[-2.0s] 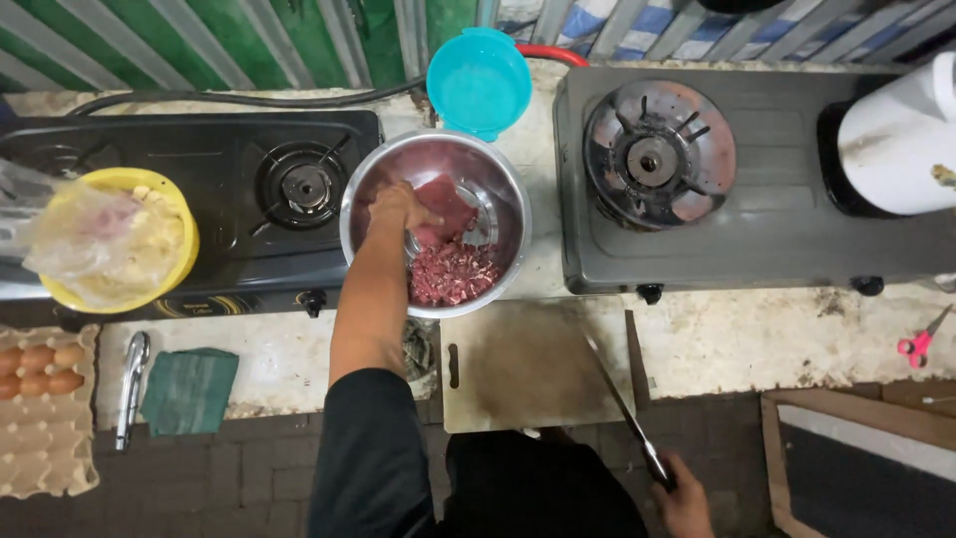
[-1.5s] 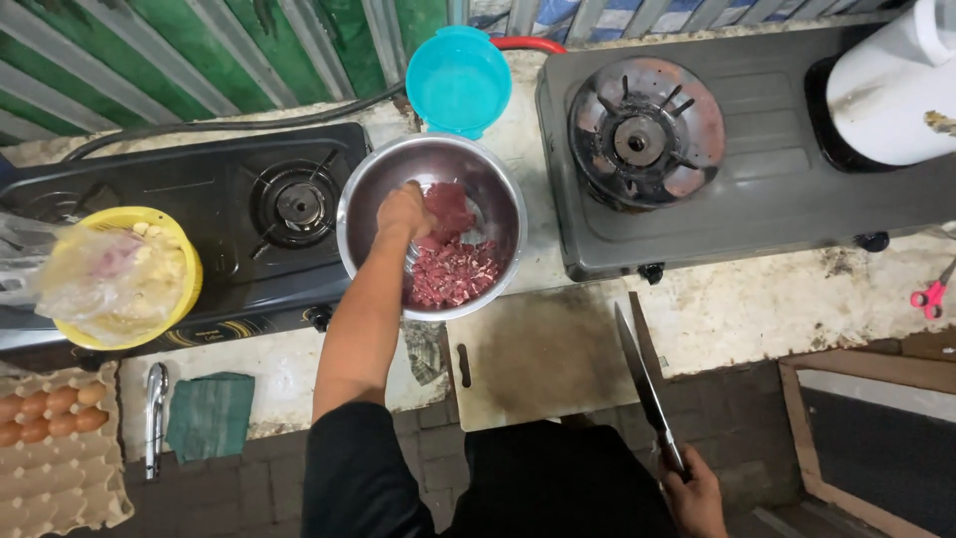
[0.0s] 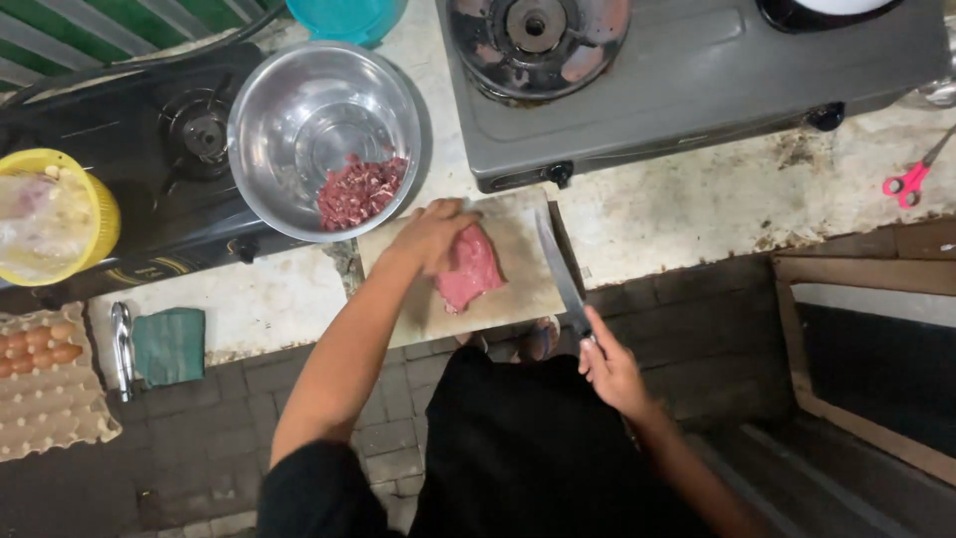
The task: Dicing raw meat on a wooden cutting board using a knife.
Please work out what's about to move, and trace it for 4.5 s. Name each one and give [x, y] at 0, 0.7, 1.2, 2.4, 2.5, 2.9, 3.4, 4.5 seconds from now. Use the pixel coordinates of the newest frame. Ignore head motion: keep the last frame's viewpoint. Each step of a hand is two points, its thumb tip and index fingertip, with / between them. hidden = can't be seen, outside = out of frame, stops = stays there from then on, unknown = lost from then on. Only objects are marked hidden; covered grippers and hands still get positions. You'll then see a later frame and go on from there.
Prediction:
kitchen knife with black handle: [565, 281] [486, 278] [491, 288] [473, 247] [482, 262] [472, 242] [473, 239] [483, 252]
large slab of raw meat: [468, 267] [455, 256] [462, 254] [459, 249] [457, 247] stops
left hand: [460, 269]/[479, 229] [483, 294]/[480, 272] [484, 289]/[482, 271] [483, 277]/[481, 263] stops
right hand: [589, 346]/[588, 311] [504, 343]/[504, 306] [514, 352]/[510, 313] [498, 308]/[487, 273] [509, 325]/[499, 288] [497, 305]/[490, 267] [496, 301]/[490, 264] [505, 317]/[498, 278]

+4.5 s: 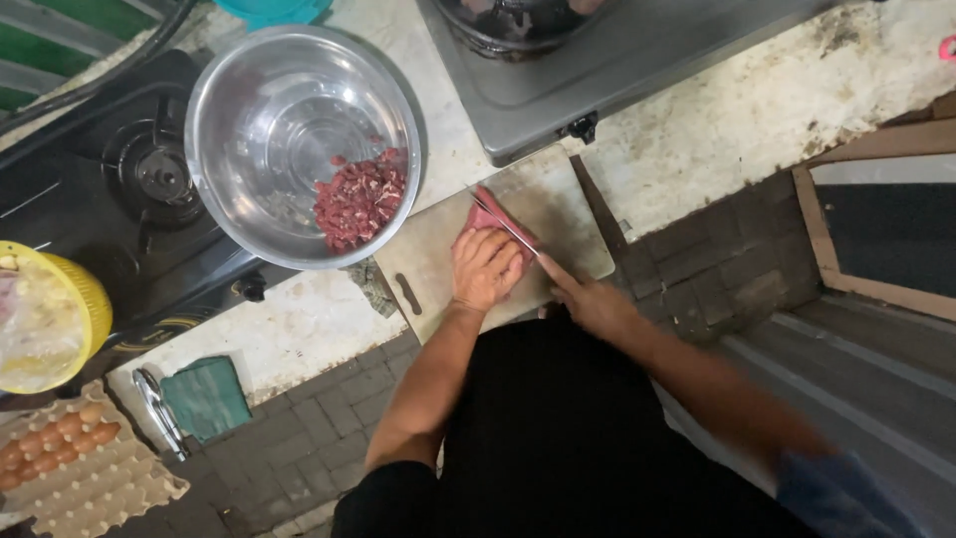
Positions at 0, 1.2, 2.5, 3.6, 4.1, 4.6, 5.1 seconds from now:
kitchen knife with black handle: [517, 236] [509, 228] [484, 203] [563, 305] [554, 293] [515, 267] [557, 303]
large slab of raw meat: [488, 229] [493, 230] [491, 225] [488, 263] [490, 261] [494, 282] [326, 266]
left hand: [524, 259]/[521, 248] [520, 255]/[518, 245] [519, 256]/[518, 246] [498, 287]/[491, 284] [502, 275]/[461, 236] [493, 297]/[481, 272] [317, 268]/[285, 253]
right hand: [556, 299]/[541, 262] [546, 287]/[534, 249] [525, 277]/[512, 230] [622, 380]/[601, 326] [600, 364]/[585, 314] [556, 323]/[537, 283] [605, 373]/[592, 325]

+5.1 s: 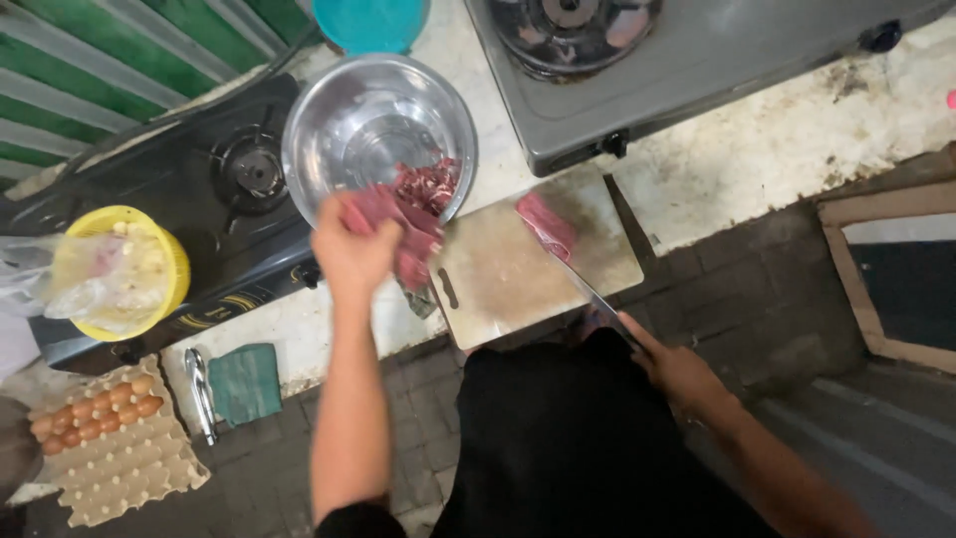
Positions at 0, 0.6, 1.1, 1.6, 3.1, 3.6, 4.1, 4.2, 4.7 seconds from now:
kitchen knife with black handle: [592, 290] [624, 310] [663, 281] [657, 276] [566, 271] [545, 251] [574, 272] [593, 287] [578, 256]
large slab of raw meat: [394, 226] [382, 145] [374, 152] stops
small piece of raw meat: [547, 224] [547, 224] [548, 230] [519, 224] [523, 256] stops
left hand: [389, 222]/[366, 206] [348, 137]/[339, 157] [540, 219]/[521, 198] [514, 220]/[507, 217] [542, 266]/[537, 257] [539, 258]/[536, 253] [541, 258]/[535, 251] [542, 261]/[536, 254] [540, 269]/[532, 263]
right hand: [635, 359]/[624, 311] [643, 389]/[654, 342] [686, 339]/[688, 294] [685, 338]/[683, 295] [608, 319]/[592, 289] [585, 300]/[565, 259] [622, 326]/[601, 282] [642, 339]/[623, 296] [608, 309]/[599, 266]

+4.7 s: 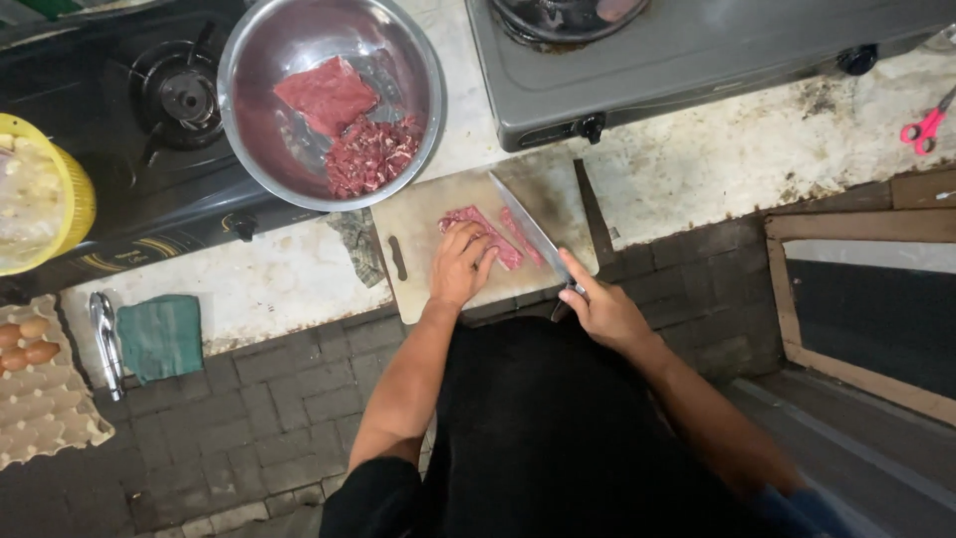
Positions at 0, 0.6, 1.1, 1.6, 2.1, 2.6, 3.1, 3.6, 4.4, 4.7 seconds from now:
kitchen knife with black handle: [538, 238] [514, 244] [489, 217] [546, 273] [519, 241] [563, 233] [598, 239] [606, 239] [511, 243] [506, 244]
small piece of raw meat: [475, 232] [470, 210] [466, 191] [471, 223] [470, 223] [470, 218] [500, 223] [500, 223] [469, 218] [459, 208]
left hand: [497, 247]/[490, 239] [496, 242]/[491, 234] [497, 235]/[493, 227] [498, 244]/[492, 236] [490, 243]/[488, 241] [496, 237]/[490, 224] [509, 181]/[505, 181] [554, 244]/[552, 240] [491, 246]/[490, 241] [492, 242]/[490, 239]
right hand: [562, 297]/[559, 250] [550, 304]/[538, 266] [528, 278]/[515, 240] [579, 324]/[572, 280] [547, 291]/[541, 247] [582, 297]/[590, 247] [608, 311]/[624, 263] [612, 307]/[628, 262] [548, 303]/[538, 266] [546, 307]/[535, 269]

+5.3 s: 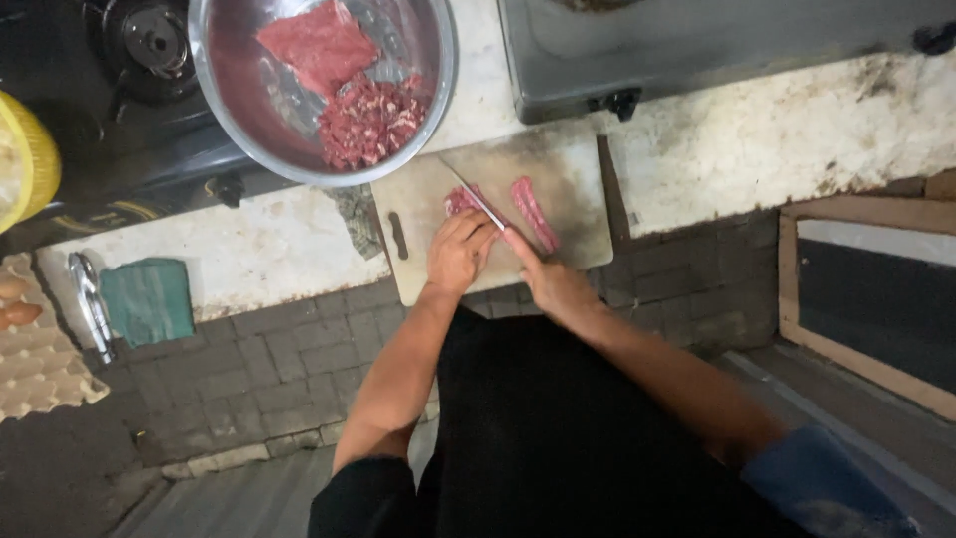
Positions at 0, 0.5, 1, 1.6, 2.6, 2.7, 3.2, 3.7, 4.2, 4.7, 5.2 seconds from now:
kitchen knife with black handle: [484, 208] [551, 286] [537, 276] [574, 297] [591, 306] [594, 303] [642, 313] [631, 296] [641, 302] [628, 289] [535, 259]
small piece of raw meat: [466, 208] [465, 239] [496, 238] [496, 238] [496, 238] [496, 238] [496, 238] [496, 238] [496, 238] [497, 243] [467, 224]
bunch of red meat strips: [533, 214] [533, 214] [533, 214] [551, 242] [544, 225] [552, 236] [535, 212] stops
left hand: [498, 232]/[497, 229] [496, 240]/[497, 236] [505, 231]/[506, 227] [537, 258]/[540, 253] [537, 197]/[536, 187] [553, 227]/[549, 216] [573, 254]/[565, 239] [570, 272]/[589, 243] [563, 268]/[578, 240] [499, 239]/[497, 217] [493, 253]/[496, 235]
right hand: [523, 278]/[507, 232] [586, 346]/[576, 297] [577, 330]/[563, 296] [613, 360]/[606, 321] [633, 374]/[626, 331] [634, 375]/[627, 330] [665, 384]/[669, 338] [656, 376]/[661, 330] [660, 366]/[668, 321] [643, 357]/[653, 307] [564, 322]/[559, 277]

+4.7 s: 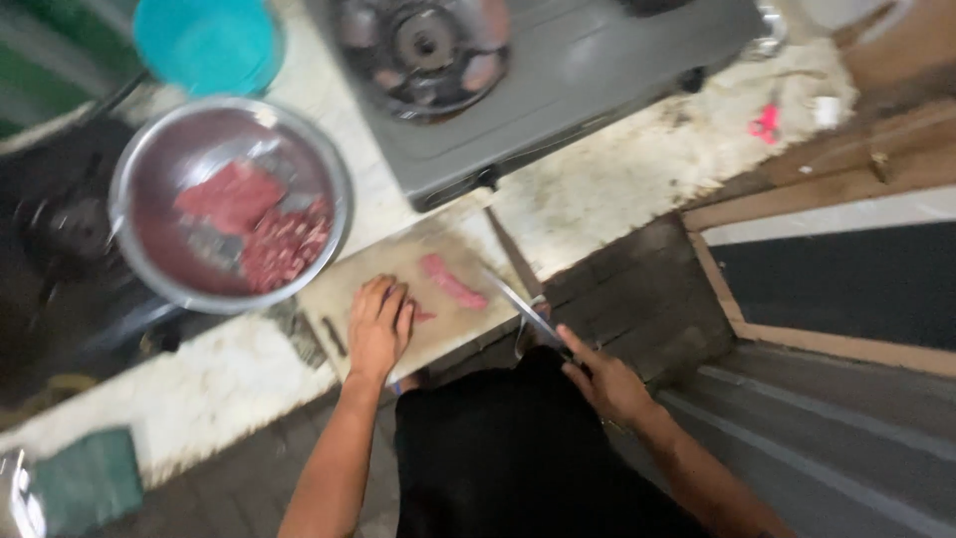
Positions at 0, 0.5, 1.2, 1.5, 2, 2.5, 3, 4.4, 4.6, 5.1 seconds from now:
kitchen knife with black handle: [532, 315] [446, 312] [466, 292] [460, 308] [443, 324] [423, 312] [481, 294] [529, 320] [529, 326] [559, 333]
small piece of raw meat: [399, 303] [378, 298] [387, 296] [395, 302] [390, 301] [397, 328] [384, 300] hidden hidden [384, 329]
white fatty meat strip: hidden hidden [421, 291] [434, 295] [434, 295] [434, 295] [434, 295] [465, 280] [467, 280] [458, 281]
left hand: [413, 305]/[406, 287] [415, 320]/[413, 304] [451, 322]/[460, 308] [401, 296]/[402, 279] [394, 303]/[387, 299] [406, 325]/[405, 324] [407, 292]/[414, 283] [442, 260]/[446, 260] [449, 263]/[454, 259] [424, 286]/[431, 262]
right hand: [564, 370]/[556, 324] [485, 359]/[471, 322] [504, 349]/[498, 310] [499, 356]/[487, 318] [486, 367]/[467, 334] [466, 352]/[447, 319] [523, 353]/[514, 313] [572, 376]/[561, 338] [578, 382]/[563, 347] [599, 391]/[585, 351]

